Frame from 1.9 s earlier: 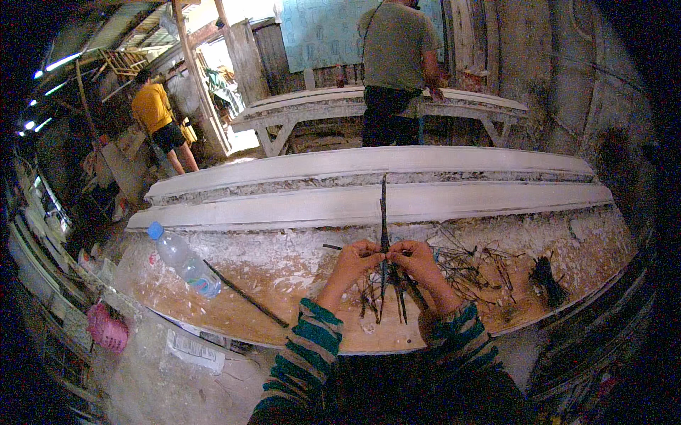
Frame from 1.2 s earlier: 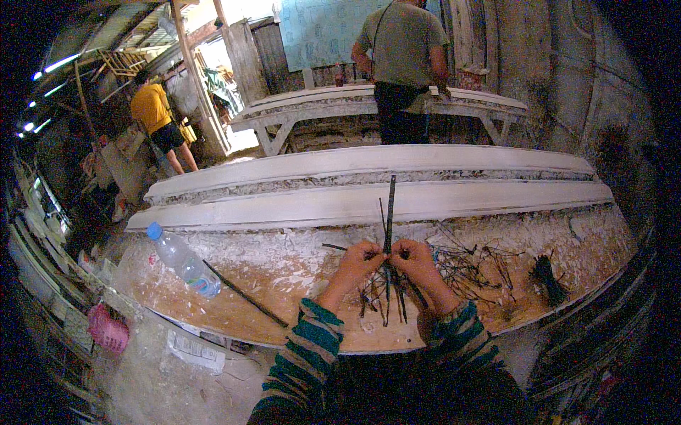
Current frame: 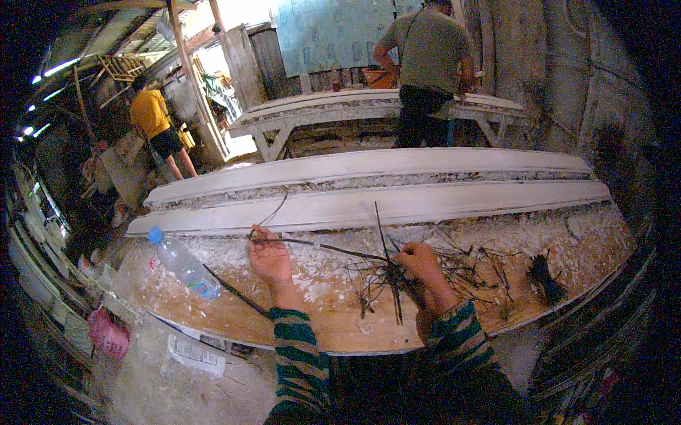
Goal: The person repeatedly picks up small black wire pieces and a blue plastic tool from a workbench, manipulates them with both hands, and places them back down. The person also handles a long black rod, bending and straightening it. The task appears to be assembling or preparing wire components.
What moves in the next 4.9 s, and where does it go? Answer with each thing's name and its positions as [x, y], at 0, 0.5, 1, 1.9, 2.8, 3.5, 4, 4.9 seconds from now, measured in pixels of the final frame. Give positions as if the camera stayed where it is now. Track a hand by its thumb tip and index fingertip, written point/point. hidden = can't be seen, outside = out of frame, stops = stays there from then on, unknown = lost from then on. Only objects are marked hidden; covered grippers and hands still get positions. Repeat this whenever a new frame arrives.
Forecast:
thick black wire strip: [266, 232] [346, 255] [360, 234] stops
thin black wire strand: [389, 244] [403, 246] [390, 243] [358, 241] [389, 226] [380, 208] [374, 221] [371, 229]
left hand: [252, 240]/[256, 229] [332, 234]/[334, 235] [351, 243]/[348, 230] [319, 233]/[317, 223] [348, 248]/[344, 244] [373, 249]/[374, 248] [379, 253]/[378, 253] [380, 252]/[381, 252]
right hand: [398, 258]/[403, 260] [402, 248]/[405, 252] [397, 253]/[398, 247] [399, 244]/[398, 252] [441, 219]/[435, 208] [392, 248]/[395, 249] [387, 260]/[388, 257] [385, 259]/[387, 260]

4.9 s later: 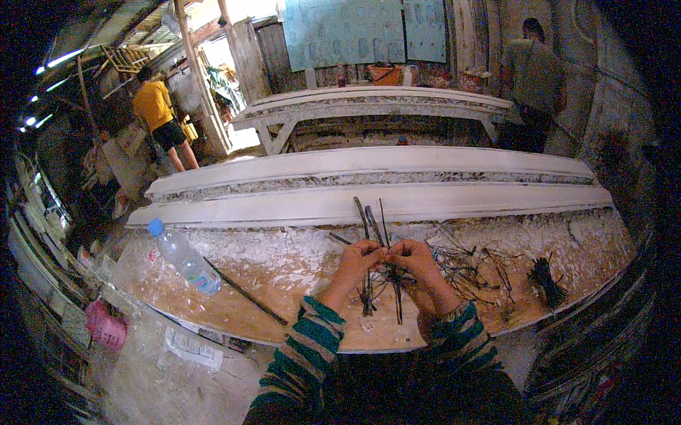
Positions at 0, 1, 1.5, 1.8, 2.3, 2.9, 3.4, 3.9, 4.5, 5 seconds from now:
thin black wire strand: [375, 226] [370, 227] [371, 227] [368, 228] [365, 235] [383, 225] [388, 237] [387, 243] stops
left hand: [383, 249]/[384, 250] [379, 247]/[381, 249] [382, 247]/[381, 249] [379, 245]/[379, 247] [380, 246]/[374, 251] [380, 245]/[378, 246] [379, 249]/[372, 242] [385, 250]/[376, 238] [389, 252]/[376, 235] [387, 249]/[374, 232]
right hand: [388, 257]/[390, 257] [389, 250]/[390, 250] [395, 248]/[392, 249] [389, 251]/[388, 248] [383, 254]/[384, 256] [389, 252]/[393, 250] [392, 259]/[387, 253] [393, 250]/[394, 248] stops

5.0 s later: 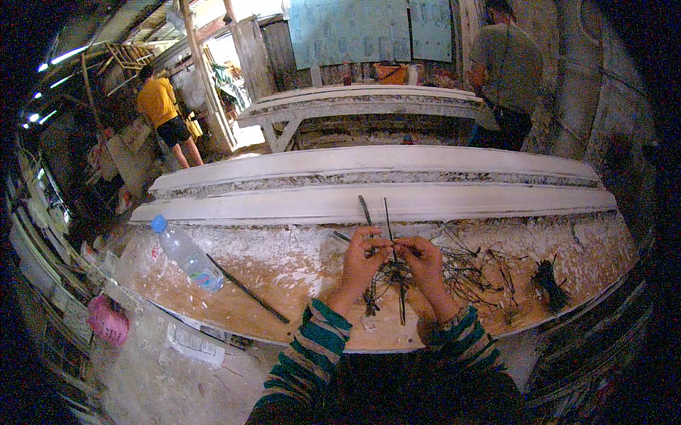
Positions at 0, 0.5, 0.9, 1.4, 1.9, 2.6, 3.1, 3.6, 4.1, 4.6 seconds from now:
left hand: [391, 248]/[378, 231] [387, 246]/[380, 234] [389, 248]/[388, 246] [393, 252]/[393, 246] [393, 252]/[392, 249] [381, 242]/[380, 243] [398, 257]/[395, 236] [389, 246]/[390, 241] [376, 243]/[373, 233] [380, 245]/[376, 249]
right hand: [398, 248]/[398, 244] [395, 249]/[396, 250] [397, 248]/[395, 245] [399, 248]/[401, 248] [398, 248]/[399, 246] [395, 254]/[393, 249] [409, 239]/[411, 230] [394, 251]/[394, 238] [413, 241]/[411, 235] [398, 252]/[400, 243]

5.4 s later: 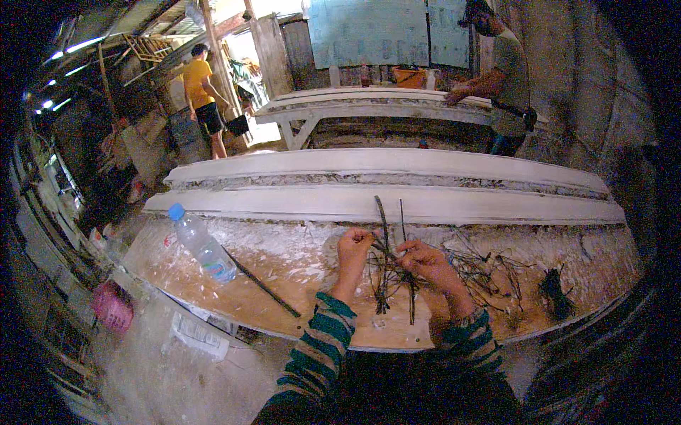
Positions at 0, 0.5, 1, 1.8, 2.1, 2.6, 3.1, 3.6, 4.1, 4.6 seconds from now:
thin black wire strand: [386, 250] [396, 251] [422, 258] [387, 254] [400, 248] [425, 258] [406, 241] [385, 250] [402, 246] [425, 255]
left hand: [374, 234]/[370, 237] [392, 244]/[388, 244] [414, 270]/[413, 272] [378, 239]/[378, 238] [391, 249]/[392, 246] [418, 278]/[415, 277] [391, 242]/[386, 244] [377, 238]/[378, 236] [396, 248]/[392, 245] [420, 270]/[420, 271]
right hand: [403, 268]/[403, 266] [404, 268]/[413, 266] [433, 239]/[438, 236] [399, 269]/[396, 267] [411, 253]/[415, 254] [428, 240]/[431, 236] [426, 241]/[426, 239] [396, 276]/[394, 272] [412, 250]/[418, 251] [434, 235]/[440, 235]

